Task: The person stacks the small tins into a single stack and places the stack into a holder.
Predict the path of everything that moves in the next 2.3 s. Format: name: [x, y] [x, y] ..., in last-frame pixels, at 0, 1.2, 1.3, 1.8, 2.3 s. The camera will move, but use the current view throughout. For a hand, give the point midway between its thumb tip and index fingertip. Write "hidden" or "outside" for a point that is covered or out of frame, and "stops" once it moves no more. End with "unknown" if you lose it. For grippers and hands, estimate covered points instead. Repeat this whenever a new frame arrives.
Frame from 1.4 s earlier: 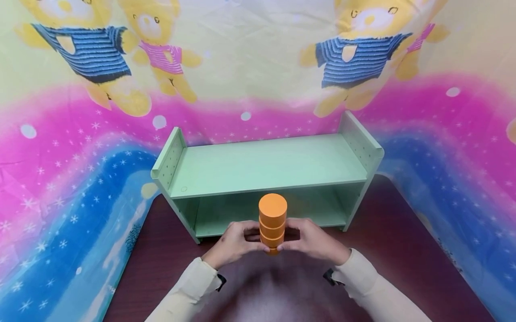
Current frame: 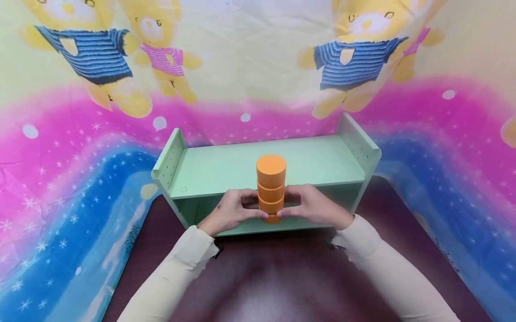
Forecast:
stack of orange tins: [271, 188] [270, 157] [270, 155] [268, 151] [267, 150]
left hand: [271, 208] [270, 177] [270, 175] [268, 169] [268, 167]
right hand: [277, 208] [275, 176] [275, 175] [274, 170] [273, 168]

